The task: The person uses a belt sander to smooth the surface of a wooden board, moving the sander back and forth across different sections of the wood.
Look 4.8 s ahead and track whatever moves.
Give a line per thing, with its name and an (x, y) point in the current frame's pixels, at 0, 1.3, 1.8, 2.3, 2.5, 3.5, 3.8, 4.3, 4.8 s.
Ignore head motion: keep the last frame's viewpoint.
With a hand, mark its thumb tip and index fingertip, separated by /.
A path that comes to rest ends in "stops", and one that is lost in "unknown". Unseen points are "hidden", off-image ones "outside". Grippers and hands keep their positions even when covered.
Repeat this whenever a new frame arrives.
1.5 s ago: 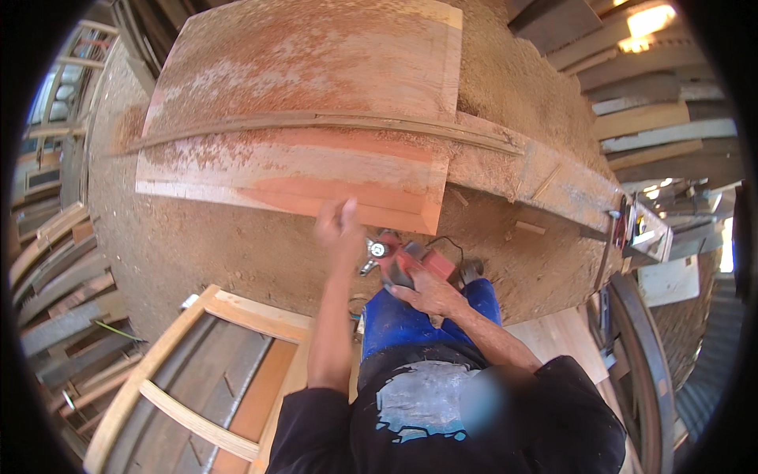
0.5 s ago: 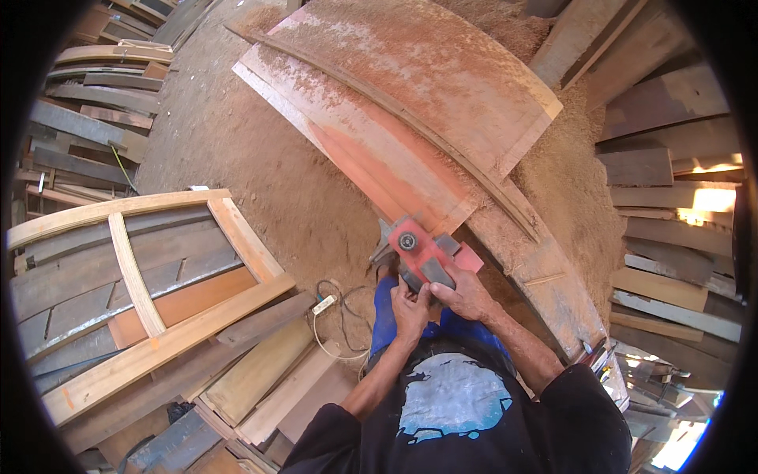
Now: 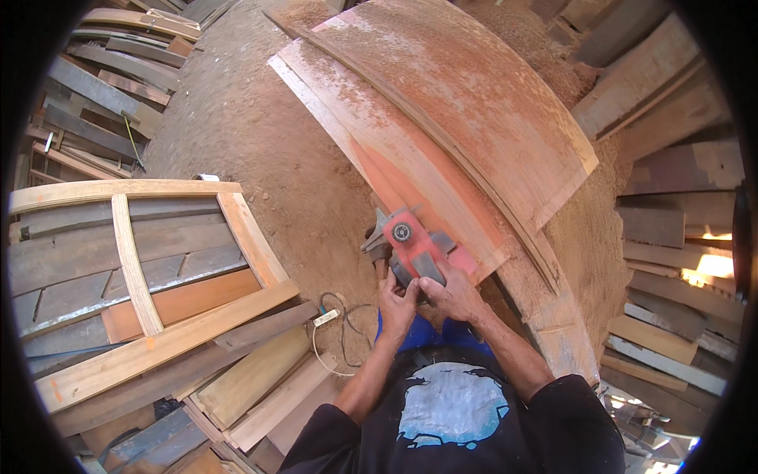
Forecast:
red electric planer (sander): (417, 246) (299, 98) (274, 68) (290, 83) (337, 144) (266, 62) (305, 101) (332, 139) (277, 87)
left hand: (418, 279)/(404, 265) (297, 116)/(300, 119) (268, 79)/(273, 86) (289, 100)/(288, 101) (335, 167)/(319, 160) (264, 70)/(267, 70) (306, 120)/(301, 118) (332, 164)/(319, 161) (243, 104)/(242, 108)
right hand: (420, 282)/(430, 272) (285, 100)/(308, 113) (260, 65)/(269, 69) (284, 81)/(294, 90) (330, 148)/(341, 152) (254, 57)/(264, 59) (298, 115)/(309, 113) (322, 148)/(337, 151) (271, 101)/(289, 108)

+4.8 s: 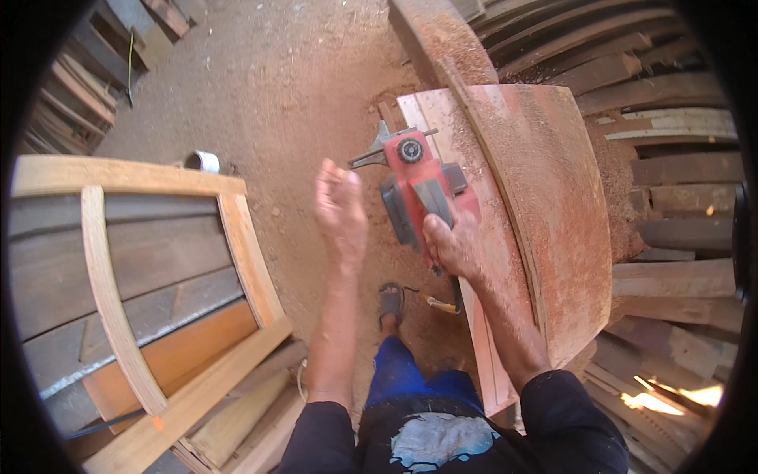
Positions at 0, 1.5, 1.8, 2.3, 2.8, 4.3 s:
red electric planer (sander): (424, 187) (448, 332) (472, 351) (457, 299) (434, 210) (478, 369)
left hand: (355, 175)/(338, 164) (434, 355)/(407, 333) (458, 371)/(438, 354) (445, 323)/(427, 305) (421, 240)/(405, 226) (459, 386)/(450, 371)
right hand: (422, 221)/(425, 222) (456, 368)/(450, 358) (478, 390)/(473, 376) (464, 337)/(462, 325) (440, 238)/(440, 242) (487, 400)/(480, 378)

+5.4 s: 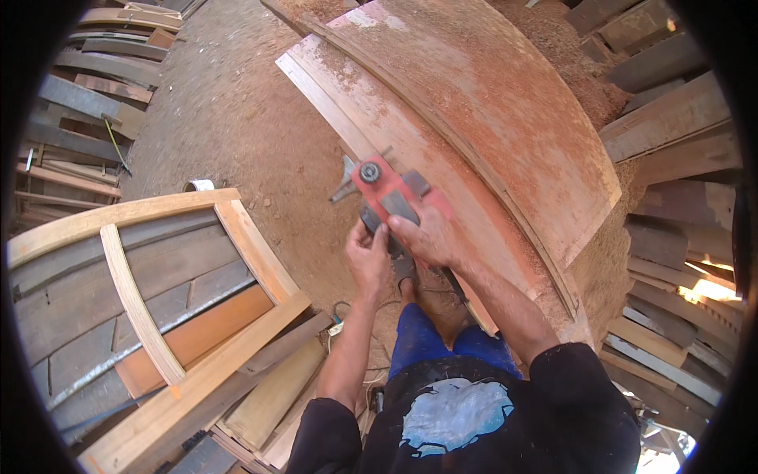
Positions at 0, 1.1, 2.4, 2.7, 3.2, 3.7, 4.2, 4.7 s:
red electric planer (sander): (388, 199) (453, 326) (443, 323) (437, 317) (468, 332) (490, 348) (487, 340) (482, 315)
left hand: (384, 226)/(374, 215) (448, 268)/(445, 256) (406, 322)/(406, 325) (405, 320)/(406, 320) (453, 268)/(449, 266) (481, 297)/(482, 300) (491, 308)/(484, 306) (477, 315)/(477, 316)
right hand: (391, 223)/(398, 216) (437, 340)/(447, 326) (434, 342)/(447, 325) (428, 335)/(443, 317) (457, 346)/(469, 322) (479, 363)/(488, 338) (474, 346)/(482, 332) (469, 313)/(476, 302)

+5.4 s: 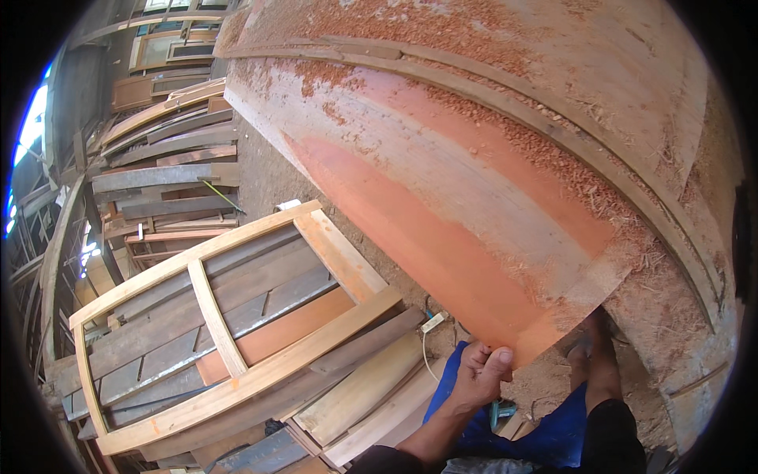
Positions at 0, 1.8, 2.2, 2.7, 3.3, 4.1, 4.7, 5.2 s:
left hand: (504, 349)/(511, 351) (497, 398)/(503, 395) (472, 383)/(476, 385) (335, 438)/(331, 443) (335, 421)/(330, 427) (323, 427)/(312, 432) (315, 434)/(317, 417) (322, 449)/(325, 430)
right hand: (572, 293)/(583, 279) (648, 359)/(650, 367) (636, 362)/(642, 363) (458, 385)/(470, 372) (549, 404)/(562, 409) (478, 402)/(500, 395) (498, 396)/(513, 383) (645, 377)/(649, 384)

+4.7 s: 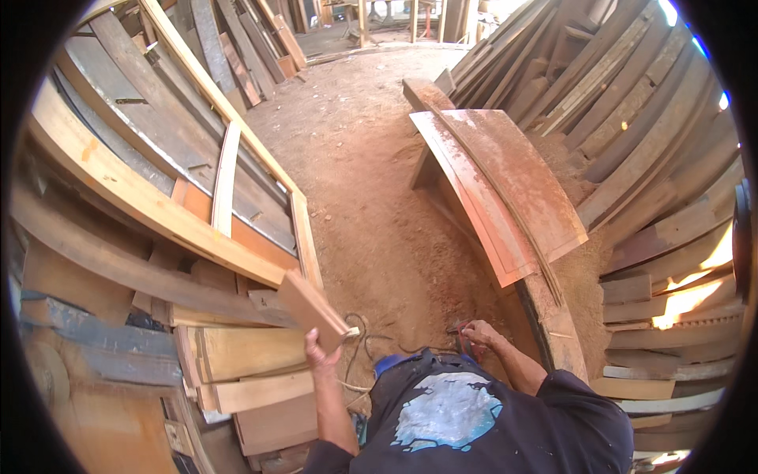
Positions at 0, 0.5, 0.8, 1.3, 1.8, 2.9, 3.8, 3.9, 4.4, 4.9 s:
small grooved wooden block: (314, 310) (441, 270) (461, 257) (455, 226) (456, 223) (392, 143) (473, 267) (476, 271) (474, 279) (474, 281)
left hand: (312, 329)/(318, 314) (421, 297)/(434, 282) (445, 247)/(467, 233) (445, 211)/(449, 216) (449, 211)/(445, 217) (390, 126)/(385, 133) (470, 259)/(458, 257) (477, 268)/(463, 267) (477, 281)/(461, 277) (475, 285)/(460, 276)
right hand: (465, 333)/(467, 335) (525, 357)/(527, 365) (524, 330)/(523, 335) (511, 208)/(518, 208) (495, 202)/(511, 197) (495, 211)/(512, 203) (491, 193)/(507, 190) stops

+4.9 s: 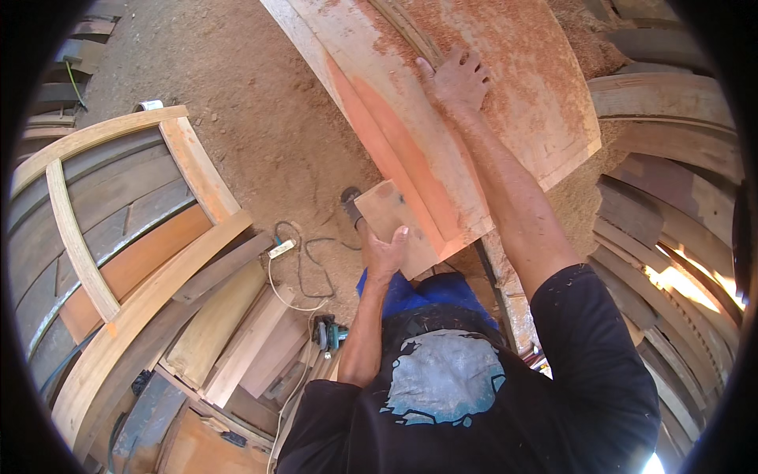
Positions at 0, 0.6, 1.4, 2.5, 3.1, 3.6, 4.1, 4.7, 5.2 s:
small grooved wooden block: (398, 229) (388, 240) (307, 208) (365, 203) (381, 213) (378, 207) (305, 94) (244, 9) (269, 35)
left hand: (402, 229)/(378, 212) (392, 239)/(378, 228) (259, 218)/(282, 177) (362, 192)/(354, 181) (379, 204)/(362, 189) (377, 193)/(363, 182) (300, 70)/(298, 78) outside (267, 21)/(266, 35)
right hand: (421, 62)/(461, 50) (421, 62)/(460, 51) (427, 64)/(464, 50) (422, 65)/(461, 51) (423, 68)/(460, 55) (422, 67)/(460, 56) (429, 76)/(465, 60) (435, 91)/(471, 72) (431, 82)/(468, 66)

